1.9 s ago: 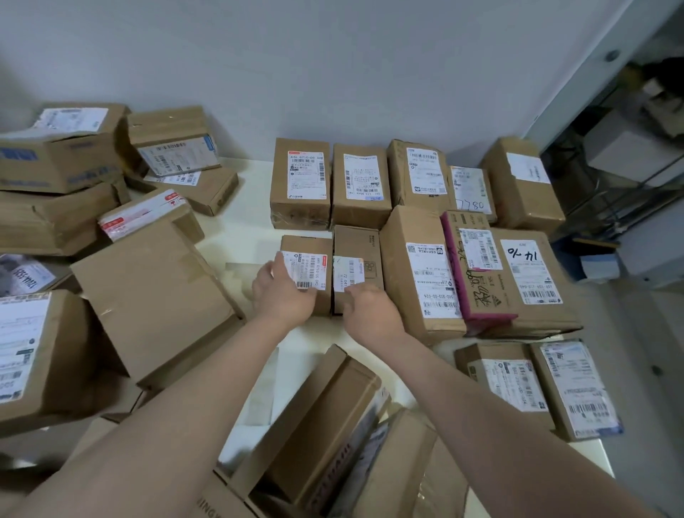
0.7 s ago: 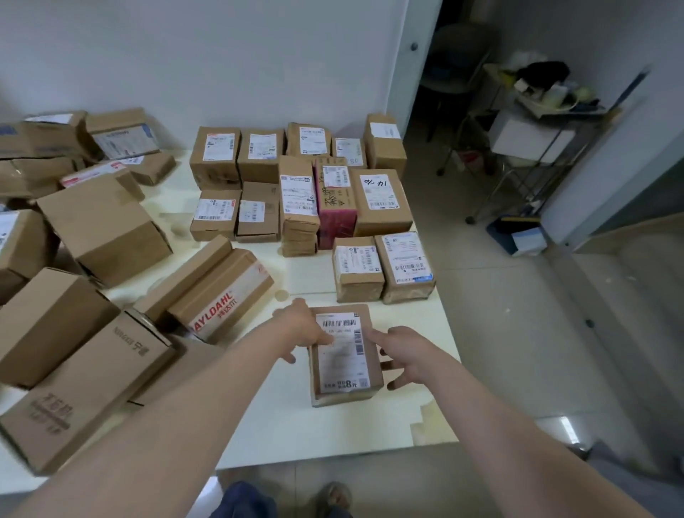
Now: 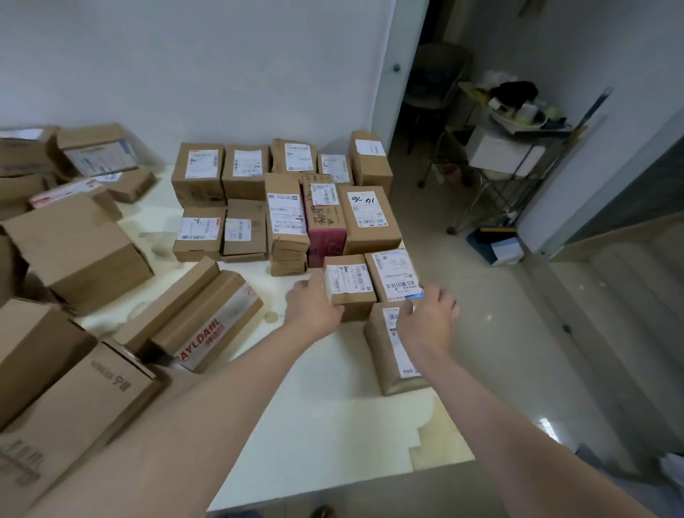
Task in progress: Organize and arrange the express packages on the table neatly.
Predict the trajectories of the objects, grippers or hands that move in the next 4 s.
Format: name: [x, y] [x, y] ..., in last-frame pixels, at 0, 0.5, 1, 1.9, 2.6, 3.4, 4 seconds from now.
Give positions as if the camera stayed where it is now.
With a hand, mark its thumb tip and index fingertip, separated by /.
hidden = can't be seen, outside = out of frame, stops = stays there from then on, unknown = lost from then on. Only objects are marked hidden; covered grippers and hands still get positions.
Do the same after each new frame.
flat mailer box with small side label: [168, 304] [184, 285] [205, 312] [231, 308] [332, 352] [333, 373] [294, 322]
long box with red-lettered white tape: [210, 320] [211, 315] [290, 324] [297, 309] [293, 301] [288, 309] [296, 297]
left hand: [342, 304]/[320, 271] [166, 310]/[173, 298] [196, 307]/[198, 306] [199, 313]/[216, 309] [293, 356]/[308, 318] [276, 357]/[282, 326] [69, 252]/[24, 236]
right hand: [410, 302]/[423, 285] [188, 297]/[239, 295] [270, 316]/[302, 304] [319, 322]/[326, 316] [360, 344]/[367, 329] [324, 366]/[325, 348] [117, 247]/[145, 238]

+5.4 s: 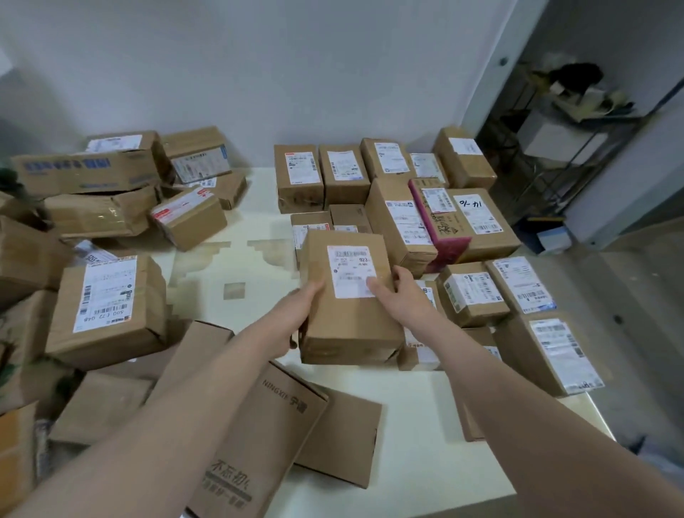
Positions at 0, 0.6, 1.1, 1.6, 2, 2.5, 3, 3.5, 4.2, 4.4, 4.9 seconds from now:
large plain box with one white label: [348, 296] [360, 328] stops
small box with red and white tape: [189, 217] [189, 217] [195, 200] [238, 244] [259, 259] stops
taped box with blue-edged label: [197, 156] [197, 156] [197, 156] [197, 156] [197, 156] [204, 149] [197, 155] [210, 179] [195, 164] stops
small flat box with skewed label: [221, 188] [221, 188] [221, 188] [221, 188] [221, 188] [217, 196] [249, 189] [252, 178] stops
box with blue printed lettering: [88, 171] [88, 171] [88, 171] [88, 171] [88, 171] [88, 171] [88, 171] [88, 171] [93, 169] [96, 170] [185, 157]
left hand: [324, 279]/[322, 297] [255, 246]/[215, 219] [186, 205]/[171, 185] [224, 208]/[225, 220] [241, 220]/[239, 230] [197, 159]/[172, 120] [206, 168]/[170, 148] [197, 185]/[180, 189] [59, 153]/[12, 169] [54, 148]/[14, 157] [132, 111]/[133, 122]
right hand: [367, 273]/[394, 265] [321, 244]/[320, 227] [222, 214]/[236, 212] [236, 196]/[260, 217] [255, 216]/[259, 224] [215, 184]/[233, 168] [241, 213]/[254, 196] [248, 203]/[249, 180] [115, 139]/[148, 139] [124, 140]/[153, 162] [174, 126]/[199, 155]

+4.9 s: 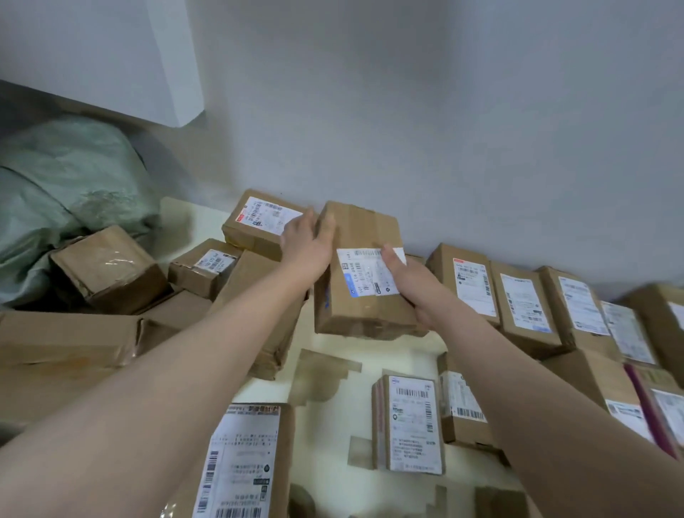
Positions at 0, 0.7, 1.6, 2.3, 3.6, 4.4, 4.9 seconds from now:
small box with red and white tape: [409, 423] [409, 423] [409, 423] [409, 423] [409, 423] [404, 408] [418, 382]
box with blue printed lettering: [363, 269] [378, 271] [288, 220] [242, 242] stops
box with red-marked label and yellow tape: [262, 221] [276, 227] [308, 256] stops
very small box with white label: [205, 267] [205, 267] [197, 213] [196, 230] [191, 240] stops
creased box wrapped in clear tape: [267, 315] [267, 315] [267, 315] [267, 315] [341, 370] [355, 357] [352, 375]
left hand: [333, 212]/[318, 211] [302, 257]/[305, 225] [217, 231]/[182, 213] [212, 237]/[207, 230] [303, 319]/[307, 323] [409, 382]/[345, 307] [318, 359]/[299, 334]
right hand: [375, 241]/[372, 262] [397, 247]/[397, 263] [305, 194]/[307, 215] [228, 272]/[246, 260] [376, 335]/[365, 341] [380, 423]/[405, 370] [412, 372]/[433, 364]

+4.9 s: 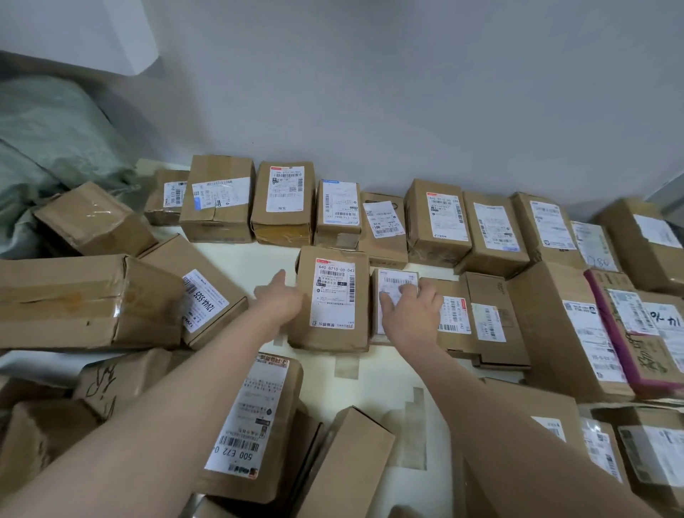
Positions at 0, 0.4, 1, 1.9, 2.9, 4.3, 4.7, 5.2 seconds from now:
small box with red and white tape: [393, 302] [407, 305] stops
large long box with taped seam: [85, 301] [85, 301] [58, 325] [113, 337] [166, 259] [172, 270] stops
flat box with bold number label: [200, 290] [200, 290] [188, 282] [246, 307] [221, 296] [244, 292] [259, 298] [259, 298]
box with long 500 E72 label: [248, 422] [248, 422] [248, 422] [248, 422] [248, 422] [248, 422] [289, 405] [281, 381]
plain folding box with white label: [344, 465] [344, 465] [344, 465] [344, 465] [344, 465] [344, 465] [344, 465] [388, 417]
left hand: [296, 286]/[279, 268] [285, 271]/[266, 238] [125, 256]/[72, 275] [122, 294]/[51, 328] [79, 253]/[102, 227] [95, 274]/[106, 235] [248, 387]/[250, 333] [326, 480]/[257, 375]
right hand: [385, 291]/[405, 285] [353, 284]/[355, 270] [188, 345]/[223, 285] [249, 320]/[273, 312] [153, 276]/[191, 263] [174, 316]/[198, 280] [346, 406]/[390, 385] [431, 420]/[464, 402]

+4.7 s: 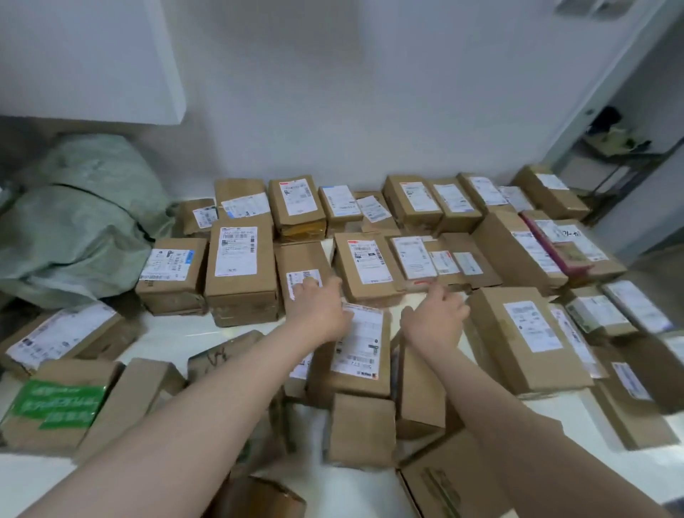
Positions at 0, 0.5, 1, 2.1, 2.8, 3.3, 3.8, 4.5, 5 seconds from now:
box with long 500 E72 label: [353, 350] [363, 336] [400, 326] [397, 328] [383, 339] [384, 341] [389, 345] stops
plain folding box with white label: [420, 385] [451, 341] stops
flat box with bold number label: [299, 374] [299, 374] [299, 374] [326, 374] [312, 376] [322, 354] stops
mailer box with black Chinese printing: [454, 481] [454, 481] [454, 481] [454, 481] [454, 481] [454, 481] [463, 470] [456, 490] [456, 512]
wide flat plain mailer box: hidden [536, 445] [536, 445] [536, 445] [536, 445] [536, 445] [536, 445] [501, 436] [538, 452]
left hand: [352, 306]/[337, 279] [415, 355]/[346, 308] [429, 340]/[383, 308] [341, 400]/[330, 349] [321, 422]/[347, 373] [326, 414]/[347, 352] [474, 437]/[452, 390] outside/[452, 479] outside/[458, 454]
right hand: [413, 308]/[434, 290] [463, 308]/[476, 300] [462, 362]/[446, 339] [431, 352]/[421, 332] [372, 374]/[398, 343] [386, 381]/[404, 351] [545, 399]/[540, 404] [545, 493]/[545, 427] [591, 481]/[595, 427]

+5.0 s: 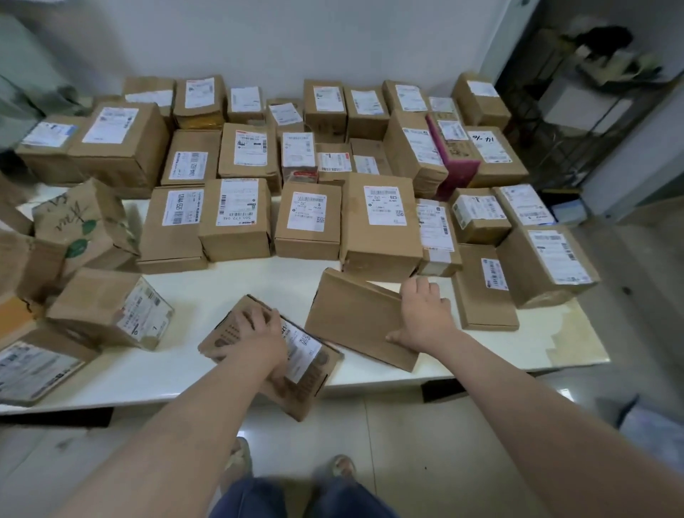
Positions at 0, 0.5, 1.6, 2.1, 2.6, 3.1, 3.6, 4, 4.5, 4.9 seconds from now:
mailer box with black Chinese printing: [271, 356] [271, 330] [284, 298] stops
wide flat plain mailer box: [363, 318] [388, 311] [405, 304] stops
small square box with wraparound label: [111, 308] [111, 308] [117, 312] [173, 299] [156, 278] stops
box with green leaves and handwriting: [85, 226] [85, 226] [85, 226] [85, 226] [74, 227] [60, 230] [10, 213] [6, 216] outside outside
oblong box covered in glossy tape: [27, 267] [27, 267] [27, 267] [27, 267] outside outside stops
left hand: [282, 371]/[270, 302] [298, 361]/[280, 291] [117, 343]/[142, 258] [107, 265]/[102, 210] [40, 262]/[7, 206] outside outside/[28, 224] [41, 235]/[13, 213] outside outside
right hand: [383, 331]/[404, 290] [442, 345]/[426, 310] [170, 321]/[197, 260] [144, 297]/[213, 261] [87, 233]/[133, 228] [57, 244]/[102, 247] [69, 206]/[70, 230] [68, 211]/[63, 235] [68, 229]/[89, 216] outside

